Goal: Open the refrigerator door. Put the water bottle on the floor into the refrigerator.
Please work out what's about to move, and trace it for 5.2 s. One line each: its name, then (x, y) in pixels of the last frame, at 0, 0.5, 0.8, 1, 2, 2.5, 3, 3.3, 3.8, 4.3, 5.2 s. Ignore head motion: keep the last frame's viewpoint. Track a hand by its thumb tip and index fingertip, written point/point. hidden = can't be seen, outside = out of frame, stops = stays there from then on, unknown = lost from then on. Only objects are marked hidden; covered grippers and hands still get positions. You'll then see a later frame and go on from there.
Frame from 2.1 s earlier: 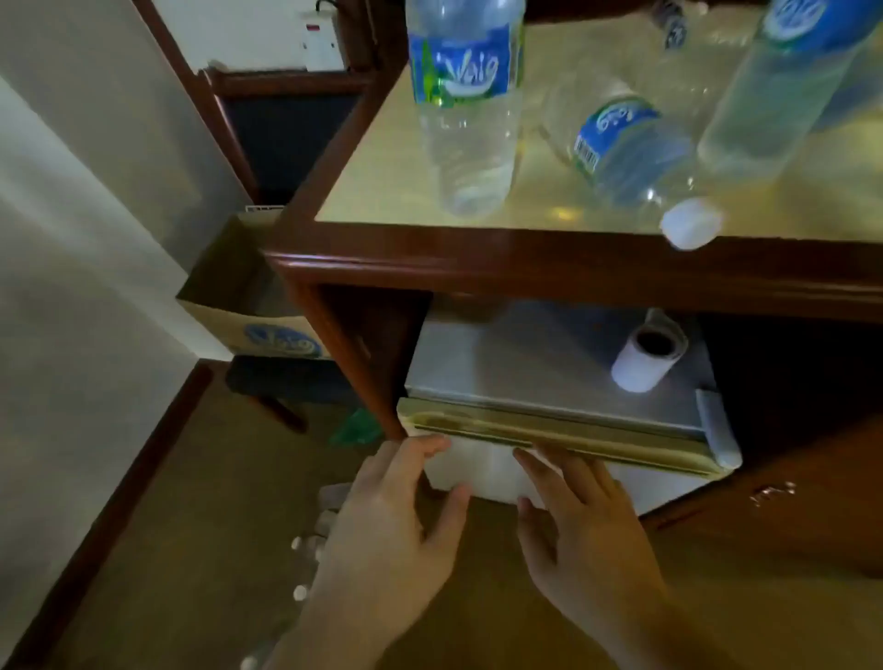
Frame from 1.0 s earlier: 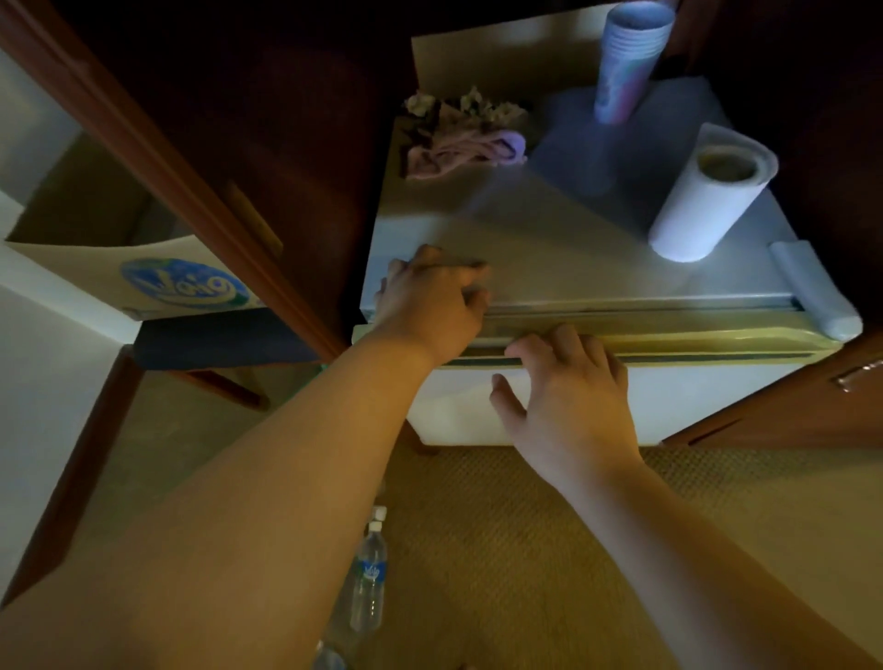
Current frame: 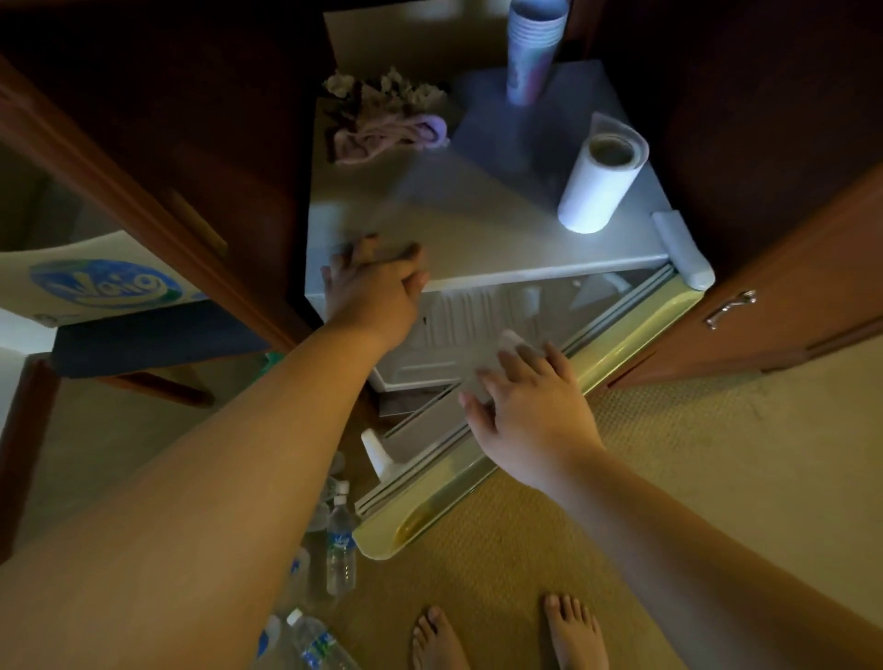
mini fridge door: (517, 421) (590, 493) (677, 497) (728, 491) (820, 458) (642, 455) stops
left hand: (419, 273)/(414, 253) (431, 280)/(412, 248) (486, 293)/(465, 248) (518, 295)/(498, 246) (522, 308)/(496, 250) (510, 305)/(494, 248) (341, 497)/(327, 472) (228, 667)/(218, 656) outside (285, 645)/(278, 657) (316, 636)/(290, 643)
right hand: (464, 392)/(477, 372) (572, 475)/(563, 432) (686, 432)/(769, 387) (733, 412)/(797, 374) (800, 352)/(833, 345) (748, 373)/(813, 325) (422, 505)/(424, 430) (352, 598)/(330, 528) (284, 643)/(249, 601) (265, 608)/(231, 593) (280, 581)/(270, 577)

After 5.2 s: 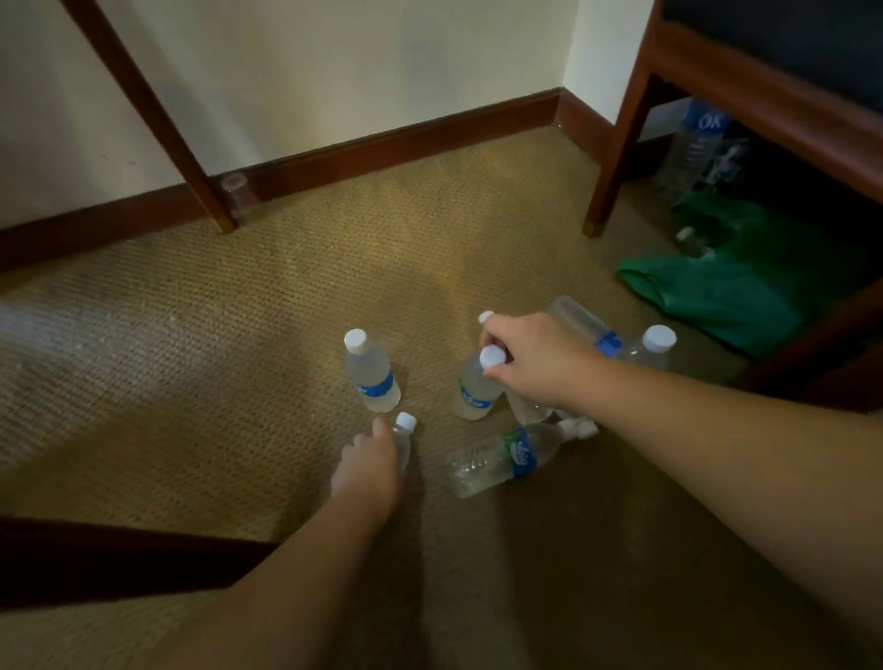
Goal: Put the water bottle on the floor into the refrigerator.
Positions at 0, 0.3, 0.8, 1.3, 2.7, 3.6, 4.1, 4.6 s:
water bottle with blue-green label: (390, 456) (464, 406) outside outside outside outside outside outside
water bottle with blue-green label: (480, 384) (589, 351) outside outside outside outside outside outside
left hand: (398, 460)/(383, 426) (494, 405)/(453, 347) outside outside outside outside outside outside
right hand: (483, 368)/(486, 351) (645, 306)/(655, 282) outside outside unknown

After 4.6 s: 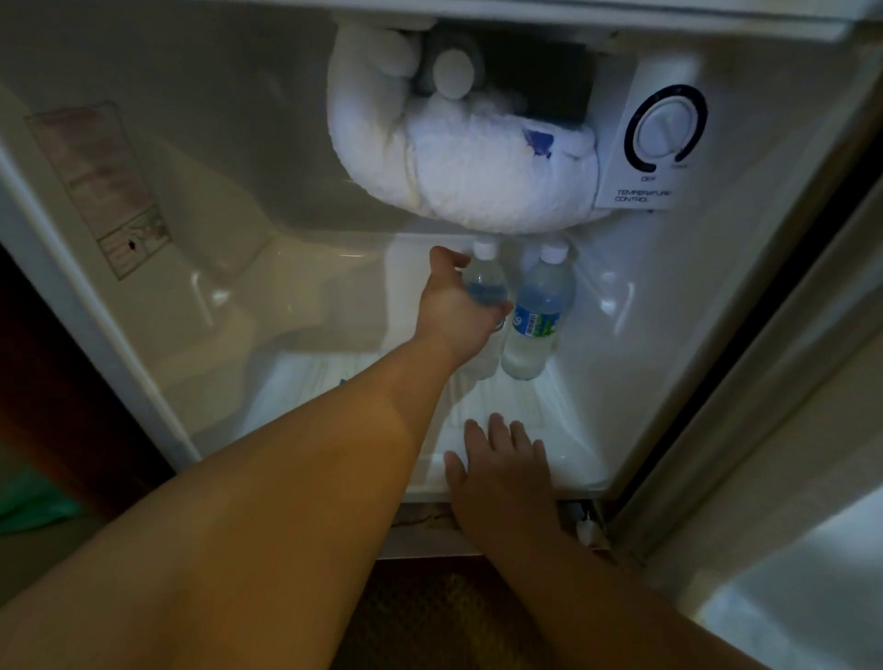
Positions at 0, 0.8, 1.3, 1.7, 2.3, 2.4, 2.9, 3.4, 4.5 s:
water bottle with blue label: outside outside outside outside outside outside outside (126, 606) (314, 364)
water bottle with blue label: hidden hidden hidden outside outside outside outside (117, 493) (399, 337)
left hand: (501, 309)/(466, 271) (507, 312)/(482, 268) (442, 317)/(413, 290) outside outside unknown
right hand: (452, 454)/(474, 434) (454, 450)/(472, 416) (444, 440)/(463, 417) outside/(30, 661) outside outside outside (254, 403)/(273, 378) (386, 343)/(441, 304)

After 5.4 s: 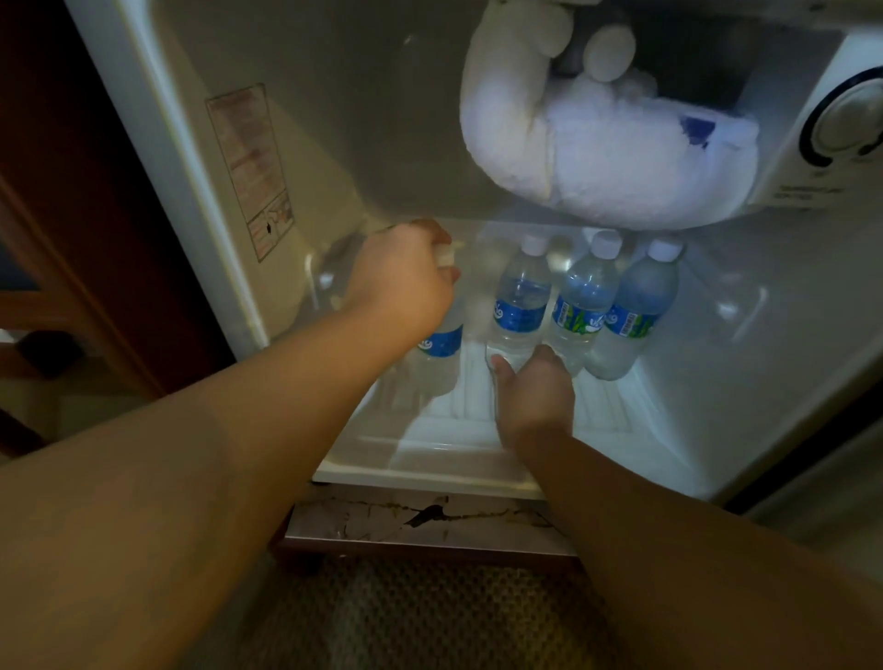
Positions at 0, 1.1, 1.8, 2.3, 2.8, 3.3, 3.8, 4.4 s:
water bottle with blue label: (439, 329) (470, 309) hidden hidden hidden hidden (469, 304) (469, 304)
water bottle with red-yellow logo label: outside outside outside outside outside outside outside (330, 404)
water bottle with white patterned label: outside outside outside outside outside outside (351, 551) (400, 320)
left hand: (452, 260)/(444, 236) (482, 241)/(476, 201) (15, 578)/(16, 568) outside outside outside outside (378, 391)/(310, 315)
right hand: (499, 352)/(531, 351) (509, 360)/(534, 346) (204, 609)/(205, 607) outside outside outside (324, 476)/(312, 440) (387, 272)/(395, 246)

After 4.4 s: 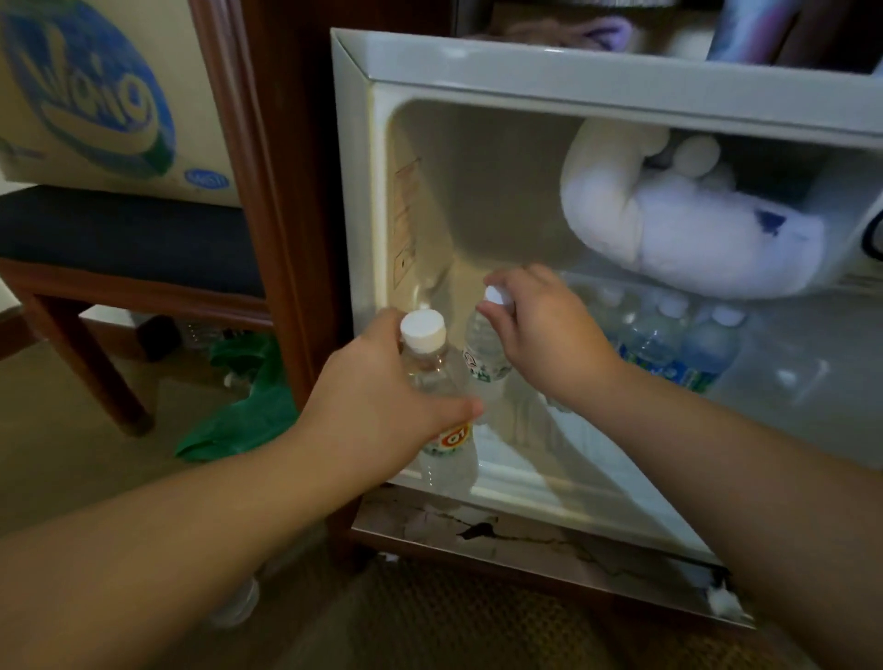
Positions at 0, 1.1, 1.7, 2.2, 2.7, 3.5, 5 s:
water bottle with red-yellow logo label: (439, 407) (456, 349) (476, 302) (465, 341) (458, 338) (465, 310) (465, 310)
water bottle with white patterned label: (487, 348) (488, 327) (507, 317) stops
water bottle with white-green label: (208, 572) (208, 572) (208, 572) (208, 572) (208, 572) (208, 572) (353, 576)
water bottle with blue label: (139, 567) (139, 567) (139, 567) (139, 567) (139, 567) (139, 567) (176, 556)
left hand: (488, 400)/(435, 334) (491, 358)/(448, 309) (509, 301)/(468, 263) (494, 334)/(471, 249) (462, 320)/(471, 259) (449, 305)/(484, 272) (256, 571)/(247, 573)
right hand: (485, 307)/(492, 286) (515, 289)/(508, 254) (526, 410)/(525, 389) (507, 497)/(517, 440) (495, 517)/(516, 442) (493, 498)/(514, 443) (344, 546)/(342, 516)

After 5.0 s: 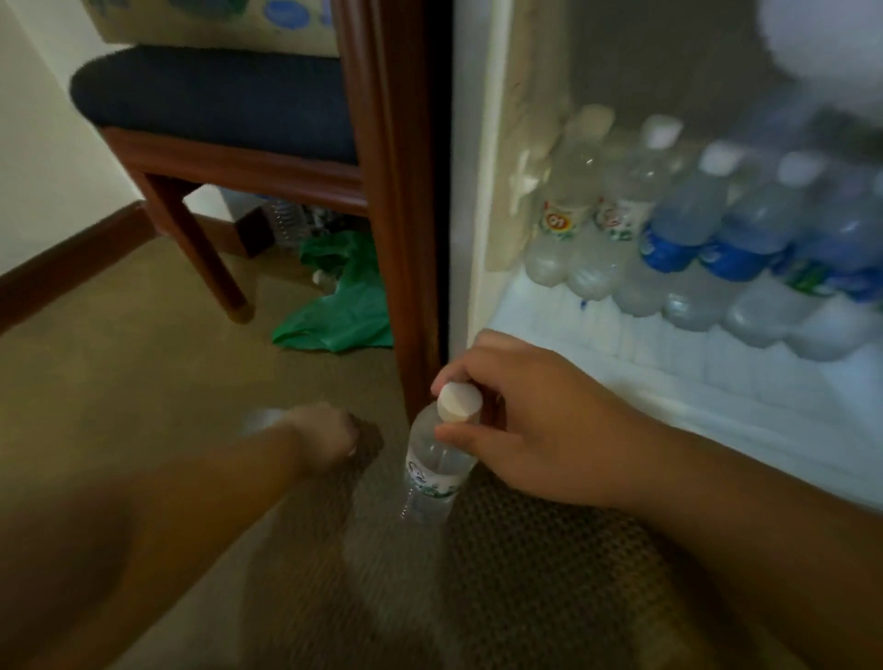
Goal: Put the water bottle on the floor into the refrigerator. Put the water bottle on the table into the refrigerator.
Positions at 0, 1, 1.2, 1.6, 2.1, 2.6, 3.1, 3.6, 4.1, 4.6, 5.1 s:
water bottle with white-green label: (439, 460) (870, 311) outside outside outside outside stops
water bottle with blue label: (276, 423) (779, 285) (811, 289) (823, 317) (822, 292) (856, 301) (873, 310) outside stops
left hand: (344, 446)/(336, 447) (849, 210)/(800, 200) outside/(825, 216) outside/(848, 239) outside/(858, 225) outside outside (857, 314)/(788, 258) unknown
right hand: (433, 426)/(432, 397) outside outside outside outside (721, 460)/(769, 412) (696, 482)/(773, 407) (738, 457)/(794, 418) unknown

